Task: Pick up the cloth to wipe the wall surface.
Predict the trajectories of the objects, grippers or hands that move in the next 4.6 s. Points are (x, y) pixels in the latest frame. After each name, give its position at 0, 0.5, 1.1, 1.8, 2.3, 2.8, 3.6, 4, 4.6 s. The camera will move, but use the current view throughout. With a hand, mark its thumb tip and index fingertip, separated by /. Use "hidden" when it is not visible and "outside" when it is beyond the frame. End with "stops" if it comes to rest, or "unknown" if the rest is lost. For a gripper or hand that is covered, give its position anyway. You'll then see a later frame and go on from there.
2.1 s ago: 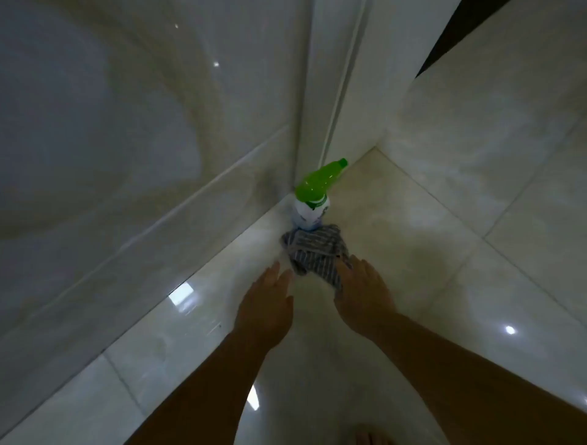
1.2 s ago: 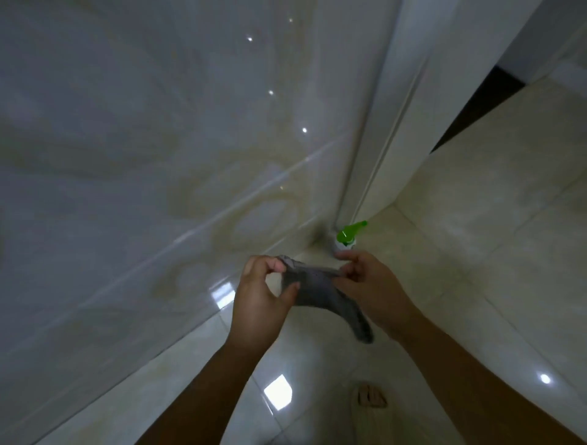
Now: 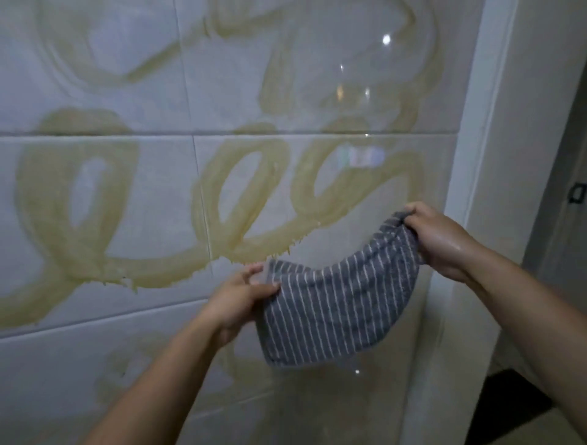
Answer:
gray striped cloth: (338, 306) (319, 232) (340, 158) (326, 57) (332, 34) outside (396, 26) outside outside
left hand: (277, 279)/(271, 262) (243, 206)/(260, 188) (280, 106)/(280, 100) outside (320, 19)/outside outside (412, 24)/outside outside outside
right hand: (403, 218)/(390, 218) (395, 193)/(373, 170) (406, 109)/(393, 105) (399, 11)/(399, 12) (360, 23)/(366, 1) outside (416, 21)/outside outside outside

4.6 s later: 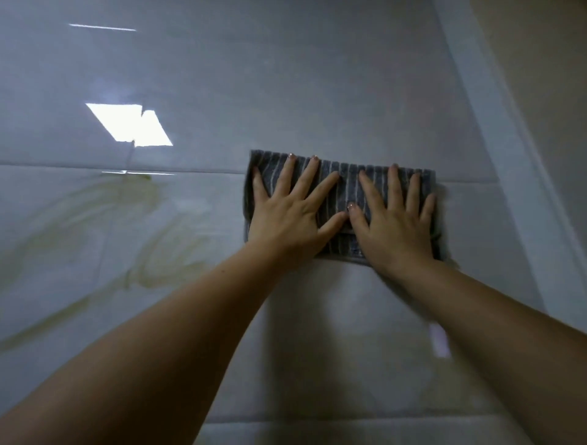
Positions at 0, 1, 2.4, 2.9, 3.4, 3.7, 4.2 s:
gray striped cloth: (342, 207) (184, 224) (162, 318) (287, 335) (425, 335) (426, 223) (452, 346)
left hand: (338, 210)/(329, 165) (165, 220)/(163, 175) (147, 327)/(145, 271) (282, 341)/(265, 284) (424, 337)/(398, 279) (428, 228)/(405, 185) (454, 359)/(426, 294)
right hand: (347, 203)/(360, 167) (189, 219)/(206, 180) (179, 323)/(196, 272) (305, 340)/(310, 289) (441, 334)/(441, 285) (442, 231)/(448, 194) (468, 350)/(472, 298)

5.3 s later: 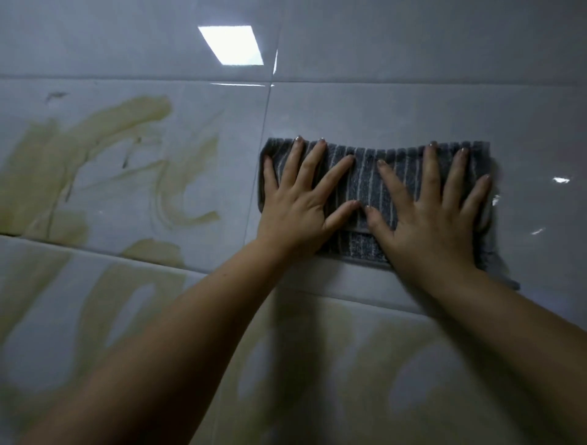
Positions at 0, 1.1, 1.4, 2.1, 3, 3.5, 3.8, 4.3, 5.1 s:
gray striped cloth: (370, 201) (246, 176) (221, 139) (183, 94) (104, 140) (80, 101) (65, 141) (67, 90) (18, 151)
left hand: (349, 202)/(341, 159) (227, 166)/(230, 128) (202, 137)/(203, 100) (164, 89)/(163, 53) (82, 133)/(92, 96) (59, 100)/(64, 67) (44, 134)/(53, 98) (47, 89)/(47, 57) outside/(2, 120)
right hand: (371, 209)/(386, 163) (245, 174)/(268, 134) (220, 141)/(239, 103) (176, 92)/(197, 56) (100, 142)/(120, 106) (72, 102)/(88, 68) (59, 141)/(80, 103) (55, 88)/(72, 54) (4, 151)/(27, 121)

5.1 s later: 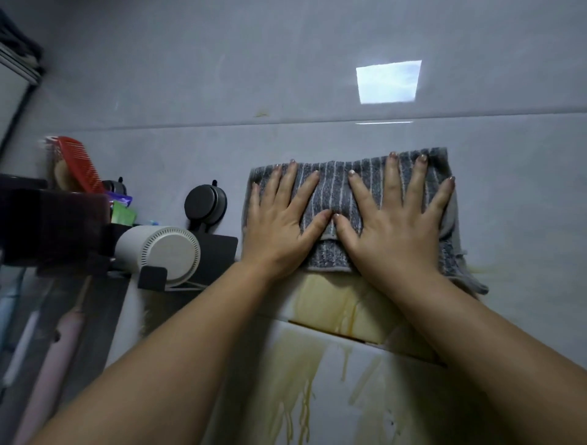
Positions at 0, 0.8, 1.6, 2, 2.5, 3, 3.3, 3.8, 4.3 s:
gray striped cloth: (341, 215) (448, 250) (328, 282) (366, 314) (581, 348) outside outside outside outside
left hand: (322, 216)/(312, 175) (438, 246)/(419, 196) (311, 277)/(299, 231) (357, 310)/(333, 258) (557, 346)/(517, 277) outside outside/(583, 170) outside outside
right hand: (339, 217)/(357, 175) (463, 253)/(480, 201) (332, 286)/(353, 237) (379, 321)/(394, 265) outside outside outside outside outside

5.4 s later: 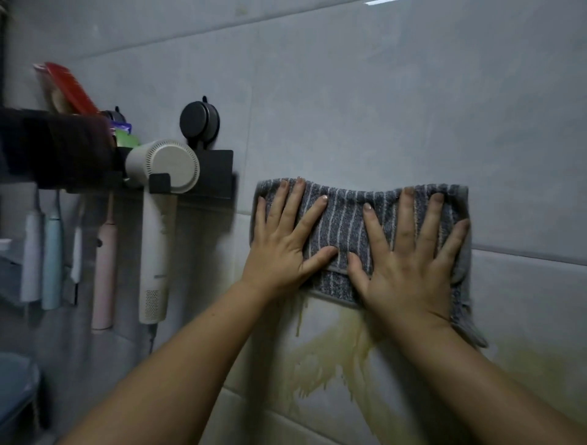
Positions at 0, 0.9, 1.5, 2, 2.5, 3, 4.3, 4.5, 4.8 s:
gray striped cloth: (351, 246) (255, 288) (285, 341) (255, 317) (249, 360) (334, 316) (546, 320) (560, 378) outside
left hand: (329, 242)/(315, 196) (244, 288)/(234, 248) (275, 339)/(264, 295) (248, 315)/(240, 277) (250, 353)/(238, 313) (325, 310)/(317, 264) (525, 313)/(507, 255) (545, 368)/(530, 304) outside
right hand: (354, 248)/(371, 202) (259, 297)/(264, 257) (292, 347)/(297, 306) (259, 325)/(262, 285) (259, 375)/(258, 336) (338, 323)/(341, 283) (573, 329)/outside (566, 388)/outside outside

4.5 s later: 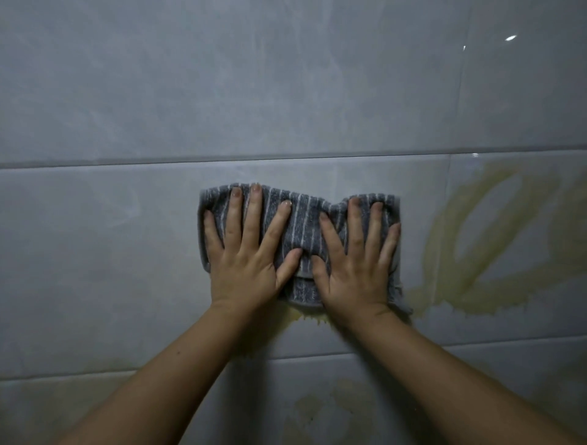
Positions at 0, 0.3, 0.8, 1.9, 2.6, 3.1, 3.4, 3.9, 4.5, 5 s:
gray striped cloth: (304, 249) (337, 194) (367, 176) (170, 316) (163, 345) (291, 333) (368, 314) (384, 226) (377, 327) (363, 368)
left hand: (295, 245)/(280, 200) (332, 197)/(310, 151) (361, 171)/(345, 123) (157, 313)/(137, 274) (163, 342)/(139, 306) (293, 334)/(277, 299) (363, 314)/(350, 278) (380, 231)/(366, 193) (390, 352)/(374, 298) (336, 305)/(349, 311)
right hand: (311, 254)/(322, 213) (352, 195)/(375, 154) (378, 173)/(397, 128) (176, 317)/(180, 281) (176, 350)/(172, 315) (303, 336)/(303, 304) (374, 316)/(376, 285) (391, 236)/(406, 196) (409, 317)/(398, 289) (393, 319)/(384, 278)

